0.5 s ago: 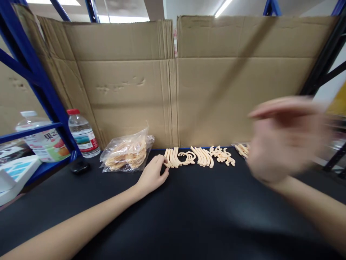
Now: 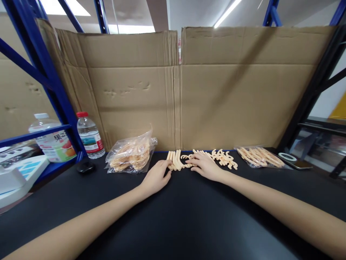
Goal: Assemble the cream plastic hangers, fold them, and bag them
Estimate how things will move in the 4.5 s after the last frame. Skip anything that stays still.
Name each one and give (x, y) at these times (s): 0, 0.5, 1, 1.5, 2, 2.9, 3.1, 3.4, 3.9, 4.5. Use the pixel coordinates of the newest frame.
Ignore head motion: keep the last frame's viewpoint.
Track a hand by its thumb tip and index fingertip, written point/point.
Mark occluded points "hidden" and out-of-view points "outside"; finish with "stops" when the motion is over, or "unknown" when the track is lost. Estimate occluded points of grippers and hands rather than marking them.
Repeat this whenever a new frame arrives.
cream plastic hanger arm: (168, 158) (167, 159) (173, 157) (188, 171) (182, 171) (185, 165) (188, 172) (183, 174) (186, 180) (182, 175)
cream plastic hanger hook: (191, 155) (186, 154) (209, 163) (205, 170) (207, 169) (210, 168) (207, 171) (206, 173) (206, 174) (207, 171)
left hand: (169, 171)/(173, 164) (169, 168)/(171, 169) (183, 178)/(185, 180) (188, 180)/(189, 183) (189, 177)/(184, 178) (183, 169)/(185, 176) (189, 174)/(191, 177) (192, 180)/(189, 177) (195, 186)/(192, 182) (192, 180)/(188, 178)
right hand: (191, 168)/(186, 164) (190, 154)/(187, 154) (208, 162)/(203, 161) (206, 170)/(201, 169) (207, 170)/(205, 167) (206, 172)/(206, 171) (203, 177)/(202, 175) (202, 179)/(200, 180) (202, 181)/(202, 185) (199, 180)/(201, 182)

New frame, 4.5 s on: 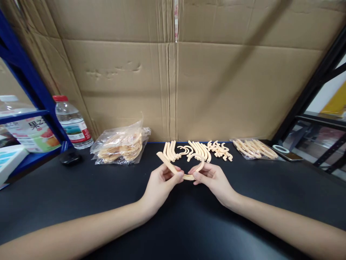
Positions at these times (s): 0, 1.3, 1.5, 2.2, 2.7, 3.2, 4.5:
cream plastic hanger arm: (174, 169) (165, 166) (165, 166) (164, 173) (163, 172) (165, 173) (164, 168)
cream plastic hanger hook: (201, 164) (188, 157) (186, 157) (190, 171) (192, 162) (181, 172) (184, 157)
cream plastic hanger arm: (194, 148) (200, 149) (204, 145) (201, 155) (202, 158) (201, 162) (206, 166)
left hand: (185, 173)/(180, 171) (188, 174)/(188, 172) (188, 174)/(185, 173) (189, 180)/(186, 176) (191, 181)/(187, 179) (190, 185)/(189, 182) (186, 174)/(179, 174)
right hand: (192, 173)/(194, 175) (205, 148)/(201, 149) (212, 146)/(207, 146) (196, 173)/(196, 168) (193, 176)/(192, 171) (193, 178)/(190, 173) (199, 171)/(201, 166)

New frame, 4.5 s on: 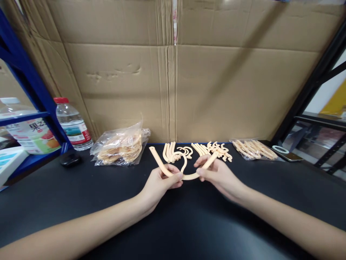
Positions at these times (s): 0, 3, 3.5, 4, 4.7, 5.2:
cream plastic hanger arm: (163, 168) (179, 175) (179, 175) (179, 175) (180, 179) (179, 176)
cream plastic hanger hook: (184, 158) (196, 166) (196, 166) (196, 166) (192, 165) (192, 163)
cream plastic hanger arm: (205, 167) (214, 178) (214, 178) (214, 178) (214, 179) (212, 177)
right hand: (198, 171)/(200, 166) (225, 167)/(220, 168) (224, 168)/(220, 168) (224, 160)/(220, 160) (224, 178)/(223, 176) (223, 177)/(222, 174)

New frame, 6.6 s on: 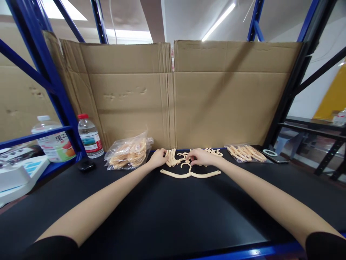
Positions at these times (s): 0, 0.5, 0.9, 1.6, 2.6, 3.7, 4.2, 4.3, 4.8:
cream plastic hanger arm: (166, 157) (164, 158) (163, 159) (177, 171) (179, 177) (175, 173) (170, 174) stops
cream plastic hanger hook: (187, 155) (186, 154) (195, 151) (198, 162) (197, 163) (193, 165) (187, 164) stops
left hand: (169, 155)/(168, 153) (168, 155)/(167, 152) (168, 155)/(166, 152) (179, 170)/(176, 169) (181, 183)/(179, 184) (181, 176)/(176, 174) (189, 184)/(188, 183) (187, 182)/(187, 182) (189, 185)/(186, 182)
right hand: (192, 164)/(187, 162) (191, 155)/(188, 156) (197, 146)/(197, 148) (197, 165)/(196, 162) (195, 177)/(196, 179) (189, 179)/(194, 182) (196, 164)/(197, 165) (199, 159)/(197, 160) (199, 154)/(196, 155)

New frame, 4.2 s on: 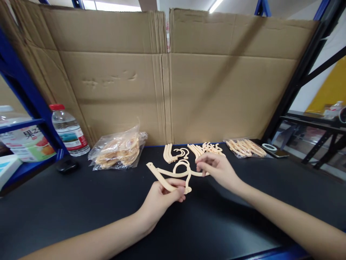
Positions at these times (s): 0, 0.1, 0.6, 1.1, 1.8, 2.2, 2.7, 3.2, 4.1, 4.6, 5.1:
cream plastic hanger arm: (165, 183) (164, 182) (163, 181) (161, 180) (160, 180) (161, 181) (163, 183) (164, 185) (164, 183) (167, 172) (172, 185)
cream plastic hanger hook: (187, 167) (186, 167) (185, 168) (183, 167) (180, 171) (181, 173) (182, 175) (179, 184) (180, 173) (190, 153) (189, 165)
cream plastic hanger arm: (194, 151) (194, 151) (197, 151) (203, 160) (195, 153) (200, 163) (200, 171) (201, 176) (200, 171) (205, 175) (206, 182)
left hand: (188, 189)/(187, 186) (186, 187)/(186, 185) (188, 190)/(185, 186) (188, 190)/(184, 187) (187, 191)/(182, 188) (187, 192)/(182, 189) (188, 195)/(184, 191) (190, 199)/(186, 196) (189, 192)/(182, 193) (166, 172)/(164, 168) (164, 183)/(164, 184)
right hand: (196, 165)/(197, 165) (198, 158)/(197, 159) (197, 152)/(195, 152) (204, 156)/(200, 157) (199, 165)/(196, 157) (191, 185)/(189, 181) (190, 192)/(189, 186) (191, 196)/(191, 191) (186, 191)/(189, 187) (211, 179)/(211, 175) (211, 183)/(212, 180)

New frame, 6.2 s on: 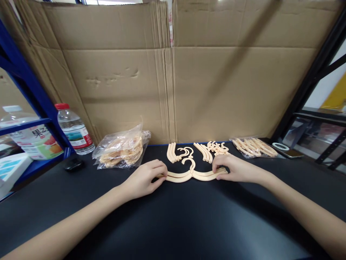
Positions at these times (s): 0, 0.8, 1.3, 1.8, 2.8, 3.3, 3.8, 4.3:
cream plastic hanger arm: (175, 180) (175, 179) (176, 179) (175, 187) stops
cream plastic hanger arm: (168, 153) (168, 153) (168, 153) (168, 153) (163, 153) (163, 154) (174, 179) (171, 182)
cream plastic hanger hook: (190, 149) (190, 149) (190, 149) (190, 149) (195, 139) (199, 148) (199, 158) (204, 164)
left hand: (165, 176)/(166, 180) (165, 178)/(168, 177) (165, 178)/(168, 177) (163, 164)/(165, 163) (166, 149)/(164, 145) (165, 154)/(167, 149) (182, 177)/(177, 173) (186, 188)/(179, 183)
right hand: (219, 176)/(217, 175) (218, 175)/(217, 174) (218, 173)/(217, 174) (210, 161)/(208, 161) (194, 142)/(193, 142) (203, 156)/(202, 151) (200, 177)/(201, 167) (196, 186)/(196, 183)

